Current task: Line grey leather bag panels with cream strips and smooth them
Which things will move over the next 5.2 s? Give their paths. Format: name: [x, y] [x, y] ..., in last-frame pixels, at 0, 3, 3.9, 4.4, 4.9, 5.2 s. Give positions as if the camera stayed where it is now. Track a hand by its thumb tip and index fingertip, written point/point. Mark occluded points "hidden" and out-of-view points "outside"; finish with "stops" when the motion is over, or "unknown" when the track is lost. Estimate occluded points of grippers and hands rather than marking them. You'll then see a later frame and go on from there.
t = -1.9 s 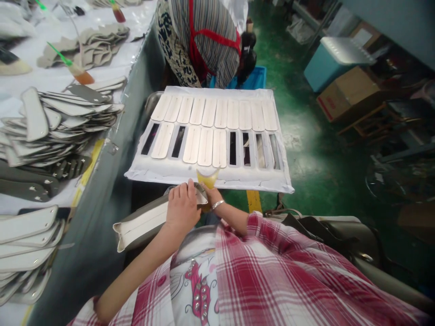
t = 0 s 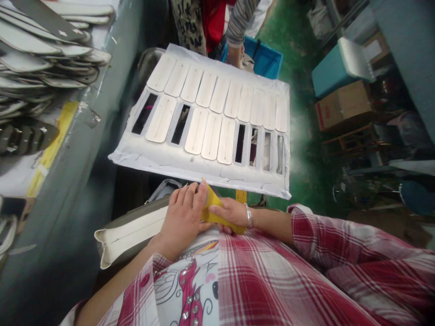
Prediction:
yellow plastic scraper: [215, 208] [103, 195] [164, 235] [164, 270] [163, 276] [154, 283]
grey leather bag with cream strip: [139, 233] [141, 237] [129, 248] [147, 237] [147, 242] [151, 240]
right hand: [206, 208]/[214, 219] [67, 248]/[105, 227] [147, 229]/[163, 223] [152, 272]/[164, 261] [153, 271]/[164, 264] [140, 282]/[154, 270]

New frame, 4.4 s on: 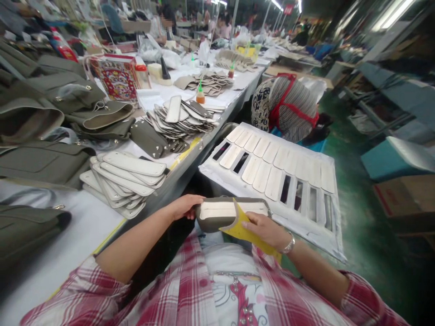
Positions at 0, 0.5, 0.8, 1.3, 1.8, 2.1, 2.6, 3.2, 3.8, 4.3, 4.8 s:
yellow plastic scraper: [245, 228] [244, 232] [237, 233] [213, 238] [206, 229] [208, 223] [212, 220] [212, 235] [253, 222] [293, 210] hidden
grey leather bag with cream strip: [228, 212] [230, 213] [238, 209] [237, 209] [238, 204] [238, 201] [238, 201] [243, 209] [234, 209] [239, 210] [240, 209]
left hand: [202, 201]/[208, 201] [207, 204]/[209, 199] [203, 193]/[210, 196] [190, 196]/[208, 196] [190, 198]/[208, 193] [195, 196]/[209, 192] [205, 194]/[208, 194] [228, 198]/[219, 201] [200, 192]/[206, 193] [206, 199]/[207, 197] [205, 204]/[208, 196]
right hand: [242, 222]/[242, 226] [242, 222]/[242, 227] [234, 225]/[234, 229] [213, 226]/[211, 236] [209, 223]/[203, 229] [209, 217]/[204, 228] [211, 216]/[205, 224] [211, 222]/[209, 230] [261, 212]/[255, 218] [294, 206]/[296, 210] unknown

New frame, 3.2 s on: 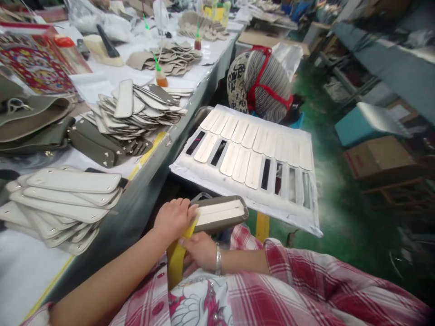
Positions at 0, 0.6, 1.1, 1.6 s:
yellow plastic scraper: [178, 255] [222, 234] [272, 199] hidden
grey leather bag with cream strip: [214, 215] [202, 219] [209, 218] [208, 218]
left hand: [196, 207]/[187, 210] [157, 209]/[169, 205] [167, 214]/[171, 208] [164, 222]/[171, 208]
right hand: [177, 240]/[175, 250] [229, 222]/[224, 229] [273, 194]/[274, 199] unknown

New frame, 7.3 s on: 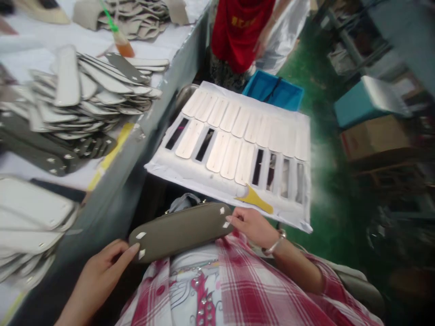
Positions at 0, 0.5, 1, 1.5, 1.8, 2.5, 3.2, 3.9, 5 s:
grey leather bag with cream strip: [182, 205] [165, 211] [157, 215] [186, 205] [190, 206] [197, 205] [196, 203] [183, 208] [140, 220]
grey studded base panel: [182, 231] [185, 231] [182, 232] [196, 228] [174, 231] [179, 232] [177, 231] [196, 232] [172, 237]
left hand: [141, 250]/[131, 262] [133, 246]/[124, 262] [130, 246]/[121, 263] [177, 235]/[176, 213] [231, 237]/[226, 204] [232, 232]/[227, 208] [232, 235]/[227, 205] [191, 240]/[186, 218] [127, 248]/[122, 259]
right hand: [231, 218]/[240, 227] [224, 219]/[238, 226] [223, 219]/[238, 227] [229, 219]/[238, 226] [233, 219]/[240, 225] [233, 218]/[239, 225] [233, 217]/[238, 224] [232, 213]/[238, 206] [141, 267]/[138, 227]

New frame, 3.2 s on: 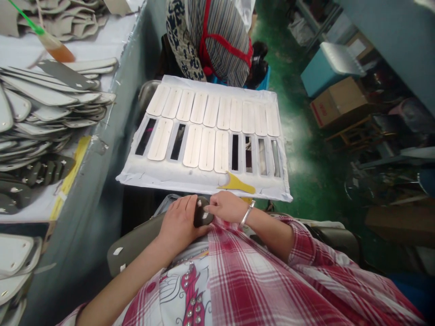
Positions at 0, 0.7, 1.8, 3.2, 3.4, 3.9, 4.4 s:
grey leather bag with cream strip: [167, 205] [147, 214] [107, 238] [140, 221] [146, 217] [150, 215] [149, 214]
grey studded base panel: [150, 237] [166, 233] [143, 246] [155, 239] [160, 235] [158, 237] [162, 236]
left hand: [209, 226]/[199, 198] [162, 243]/[153, 223] [98, 270]/[96, 283] [143, 278]/[129, 227] [155, 257]/[146, 225] [156, 255]/[147, 230] [154, 236]/[147, 230]
right hand: [206, 209]/[214, 214] [202, 205]/[209, 196] [117, 284]/[107, 245] [180, 245]/[163, 206] [179, 244]/[166, 212] [163, 242]/[173, 213] [162, 229]/[175, 212]

